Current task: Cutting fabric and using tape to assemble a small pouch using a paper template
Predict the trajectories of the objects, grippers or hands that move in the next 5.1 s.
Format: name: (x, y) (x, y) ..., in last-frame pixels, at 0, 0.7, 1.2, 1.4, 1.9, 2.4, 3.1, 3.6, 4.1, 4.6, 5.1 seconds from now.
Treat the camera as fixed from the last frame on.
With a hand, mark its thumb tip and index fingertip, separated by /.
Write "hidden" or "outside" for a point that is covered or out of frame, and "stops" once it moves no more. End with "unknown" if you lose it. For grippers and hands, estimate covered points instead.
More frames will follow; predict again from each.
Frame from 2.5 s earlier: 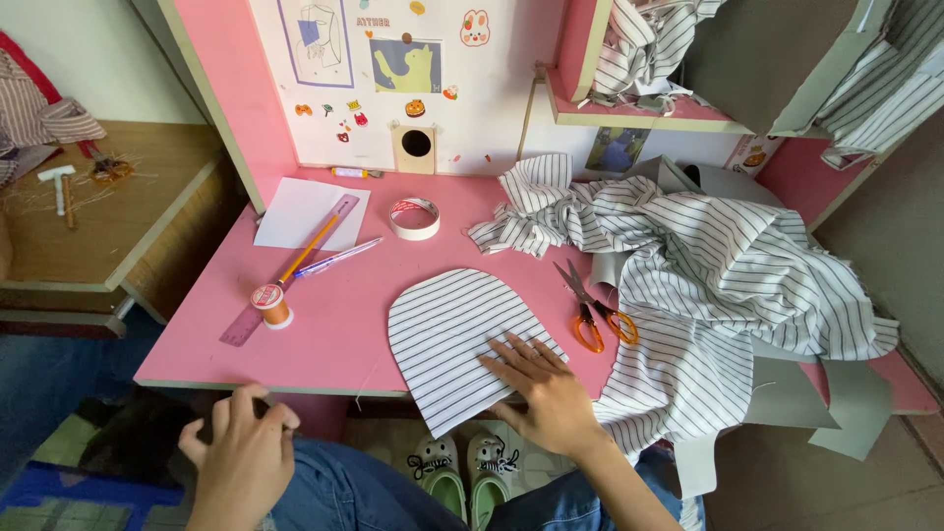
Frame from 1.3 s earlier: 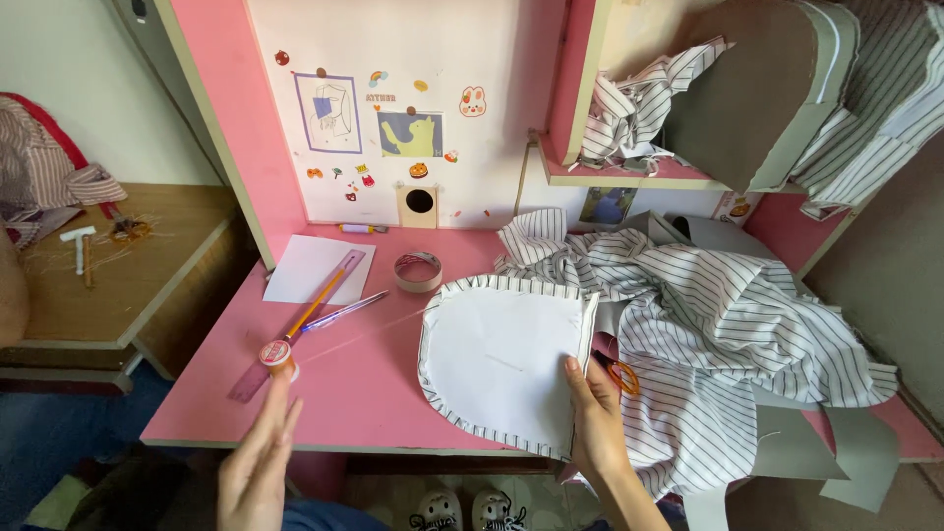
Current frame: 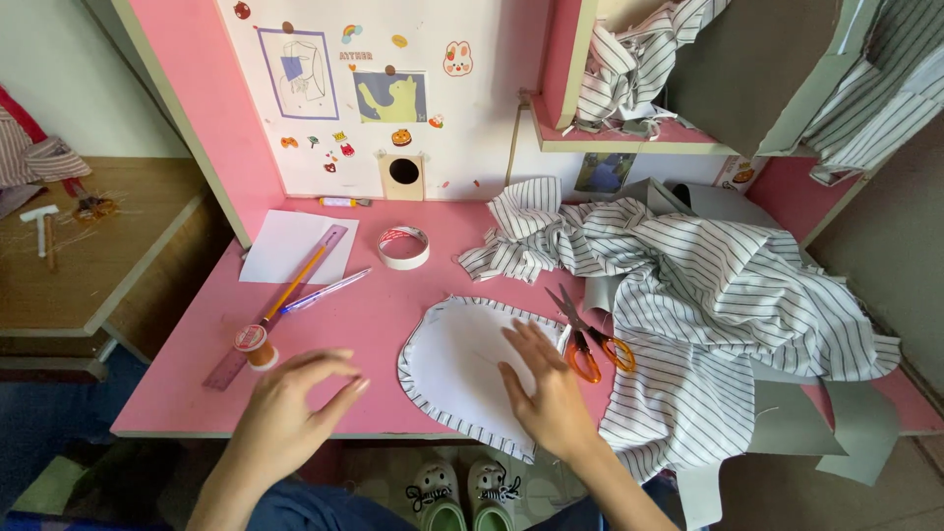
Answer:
left hand: (362, 385)/(361, 379) (444, 307)/(450, 295) (441, 315)/(451, 309) (448, 316)/(454, 308) (445, 320)/(441, 296) (436, 317)/(432, 275) (431, 328)/(446, 311) (427, 320)/(441, 311) (366, 319)/(371, 296) (409, 338)/(408, 308) (419, 352)/(403, 298)
right hand: (501, 368)/(502, 328) (441, 354)/(453, 313) (437, 347)/(458, 301) (431, 351)/(479, 271) (434, 346)/(464, 298) (431, 340)/(455, 294) (430, 342)/(447, 299) (431, 342)/(450, 299) (431, 319)/(480, 273) (472, 317)/(479, 324) (482, 295)/(478, 318)

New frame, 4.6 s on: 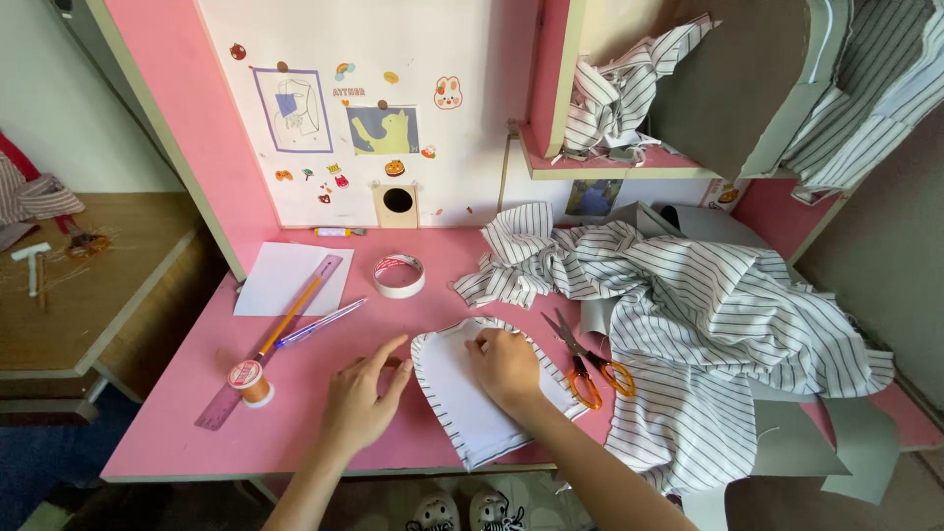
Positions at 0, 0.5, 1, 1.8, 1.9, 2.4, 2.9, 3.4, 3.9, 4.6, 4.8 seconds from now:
striped fabric piece with white paper template: (487, 392) (473, 402) (463, 394) (461, 397) (461, 398) (462, 389) (456, 400) (454, 379) stops
white tape roll: (398, 276) (398, 276) (398, 276) (398, 276) (398, 276) (398, 276) (398, 276) (425, 265) (454, 304) (471, 300) (470, 301)
orange-handled scissors: (586, 360) (586, 360) (586, 360) (586, 360) (586, 360) (586, 360) (580, 359) (558, 318) (492, 294) stops
left hand: (408, 368)/(407, 337) (418, 382)/(401, 328) (442, 385)/(456, 361) (447, 392)/(456, 375) (446, 392)/(457, 378) (439, 374)/(458, 356) (446, 366)/(433, 368) (424, 276)/(424, 276) (436, 284)/(421, 303) (469, 303)/(471, 276) (461, 303)/(471, 297)
right hand: (470, 344)/(478, 351) (480, 321)/(477, 345) (566, 352)/(552, 335) (499, 399)/(476, 384) (498, 400)/(475, 383) (499, 404)/(472, 386) (588, 365)/(588, 356) (562, 342)/(568, 321) (473, 329)/(475, 301) (477, 312)/(487, 291) (480, 313)/(487, 288)

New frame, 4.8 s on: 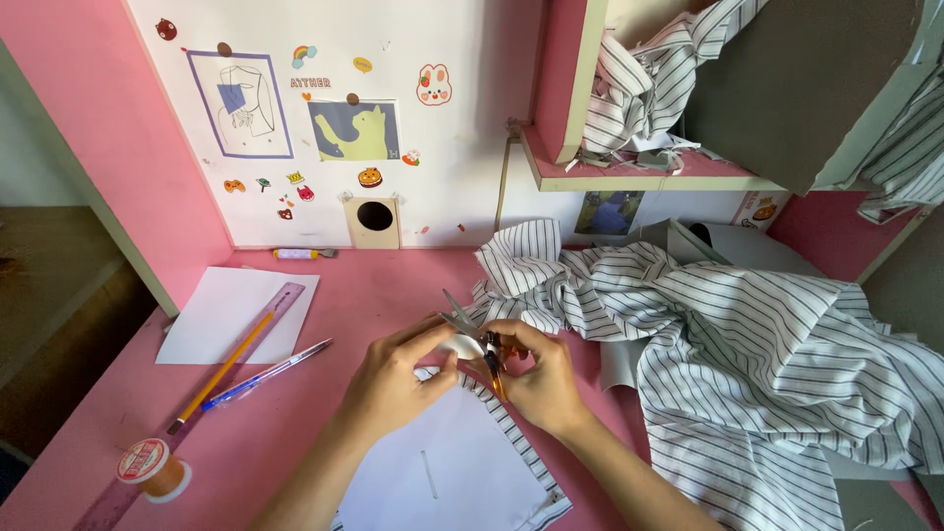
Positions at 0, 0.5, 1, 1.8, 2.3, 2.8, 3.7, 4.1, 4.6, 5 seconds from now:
white tape roll: (459, 350) (462, 348) (456, 348) (438, 326) (445, 330) (446, 337) (388, 311) (368, 319) stops
orange-handled scissors: (488, 347) (495, 345) (531, 326) (512, 339) (514, 339) (511, 346) (548, 318) (544, 334) stops
small white strip of tape: hidden hidden hidden hidden hidden hidden (419, 278) (449, 299) hidden hidden
left hand: (446, 355)/(459, 348) (448, 346)/(452, 333) (454, 342)/(455, 306) (430, 342)/(432, 299) (433, 351)/(446, 308) (438, 349)/(449, 321) (391, 334)/(416, 285) (430, 380)/(443, 306) (437, 378)/(464, 339) (450, 389)/(465, 333)
right hand: (472, 366)/(481, 332) (478, 362)/(476, 326) (494, 331)/(510, 304) (526, 364)/(507, 320) (531, 364)/(507, 324) (533, 368)/(498, 328) (554, 340)/(562, 312) (547, 333)/(556, 320) (462, 382)/(459, 364) (482, 378)/(474, 363)

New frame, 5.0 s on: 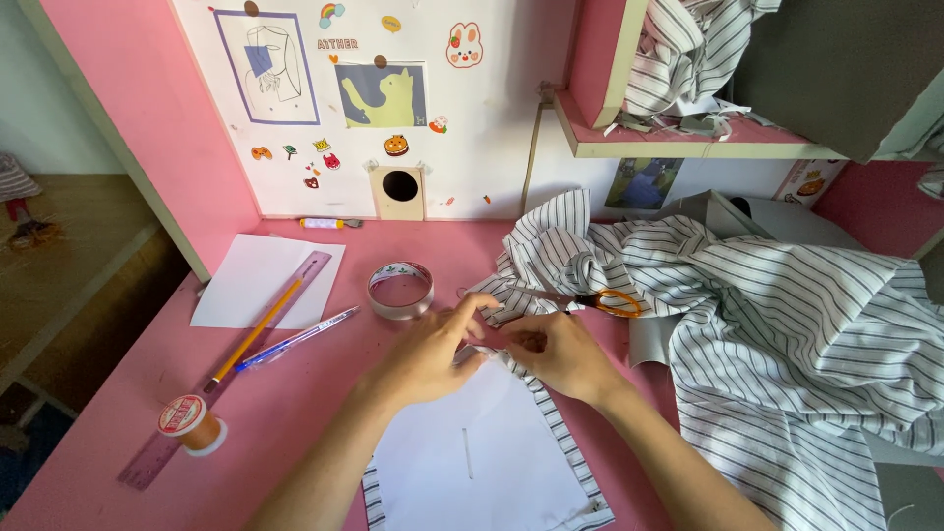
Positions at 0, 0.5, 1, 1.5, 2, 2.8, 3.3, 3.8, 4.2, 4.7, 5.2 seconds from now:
orange-handled scissors: (581, 302) (581, 302) (581, 302) (581, 302) (576, 293) (528, 325) (526, 323) (516, 318) (519, 311) (522, 320) (531, 312)
small white strip of tape: hidden hidden (497, 356) (489, 323) (465, 292) (460, 285) (467, 278) (462, 269) (451, 274) (439, 279) (448, 282)
left hand: (479, 360)/(496, 305) (487, 354)/(488, 315) (486, 362)/(495, 360) (477, 326)/(482, 300) (459, 300)/(462, 287) (459, 303)/(460, 264) (467, 297)/(442, 240) (455, 278)/(435, 248) (443, 277)/(432, 251) (456, 316)/(458, 311) (471, 314)/(471, 314)
right hand: (511, 351)/(503, 336) (511, 355)/(496, 345) (517, 365)/(500, 343) (543, 316)/(532, 303) (570, 311)/(575, 275) (531, 352)/(519, 315) (524, 352)/(515, 311) (514, 346)/(506, 306) (517, 342)/(515, 301) (542, 329)/(513, 304) (556, 322)/(530, 293)

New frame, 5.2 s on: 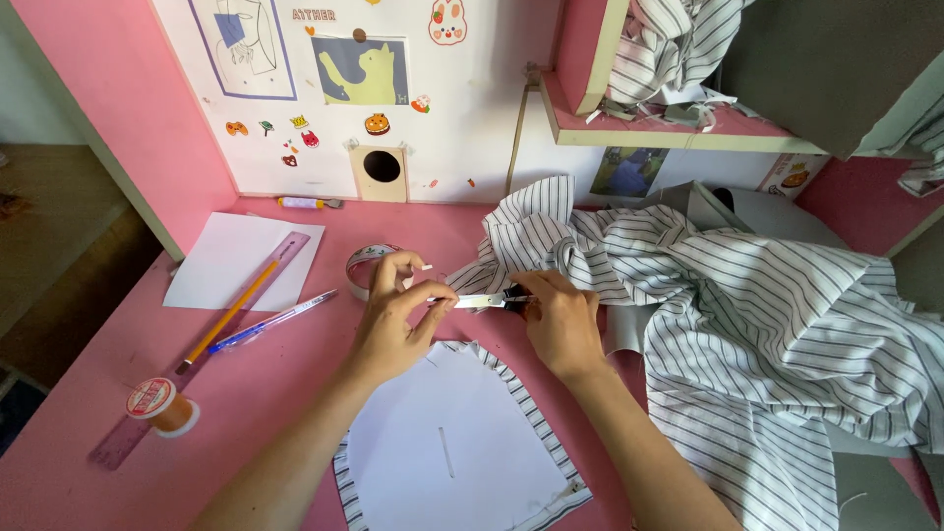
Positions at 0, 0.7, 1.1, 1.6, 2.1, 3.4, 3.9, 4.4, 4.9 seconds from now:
striped fabric piece with white paper template: (450, 447) (450, 447) (450, 447) (450, 450) (449, 452) (446, 450) (449, 449) (405, 461) (399, 464)
orange-handled scissors: (509, 299) (528, 284) (529, 290) (537, 289) (547, 289) stops
small white strip of tape: (426, 267) (433, 266) (450, 302) (434, 312) (445, 311) (447, 320) (422, 334) (443, 350) (464, 365)
left hand: (449, 300)/(449, 300) (453, 299)/(451, 299) (447, 332)/(453, 268) (467, 350)/(465, 346) (467, 357)/(468, 353) (451, 369)/(466, 360) (447, 379)/(421, 304) (446, 434)/(472, 301) (461, 374)/(467, 348)
right hand: (535, 309)/(510, 279) (556, 316)/(526, 277) (558, 314)/(539, 278) (534, 312)/(532, 286) (519, 322)/(513, 290) (497, 366)/(477, 295) (494, 360)/(475, 292) (508, 349)/(469, 331) (506, 340)/(479, 324)

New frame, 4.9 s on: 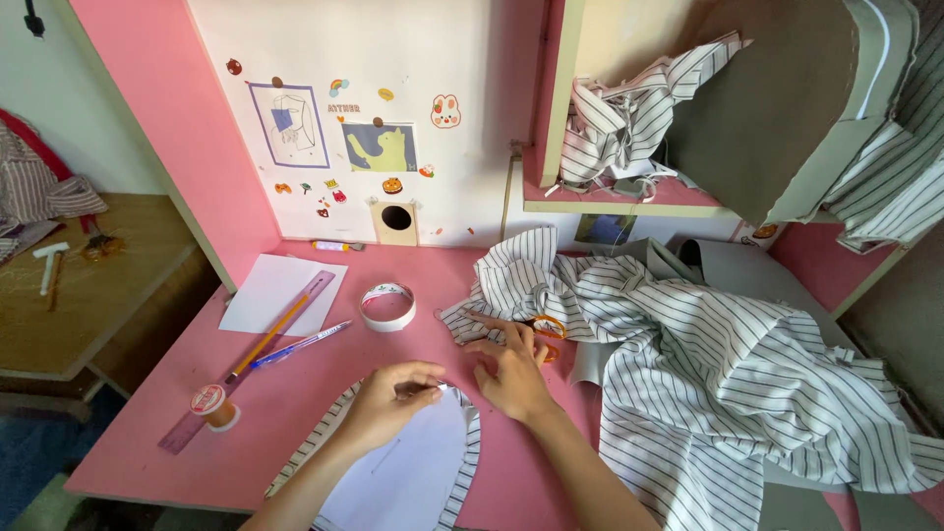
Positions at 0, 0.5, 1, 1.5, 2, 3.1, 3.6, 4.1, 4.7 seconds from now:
striped fabric piece with white paper template: (386, 462) (374, 448) (366, 444) (367, 446) (366, 447) (366, 444) (365, 438) (365, 438) (374, 426)
left hand: (439, 393)/(446, 373) (431, 405)/(435, 362) (439, 414)/(430, 376) (437, 411)/(425, 373) (445, 414)/(434, 380) (442, 417)/(435, 383) unknown
right hand: (482, 368)/(462, 354) (486, 388)/(452, 396) (477, 393)/(457, 404) (476, 395)/(459, 405) (473, 394)/(456, 404) (473, 388)/(462, 395) (477, 374)/(467, 370) (478, 375)/(470, 366) (482, 376)/(474, 362)

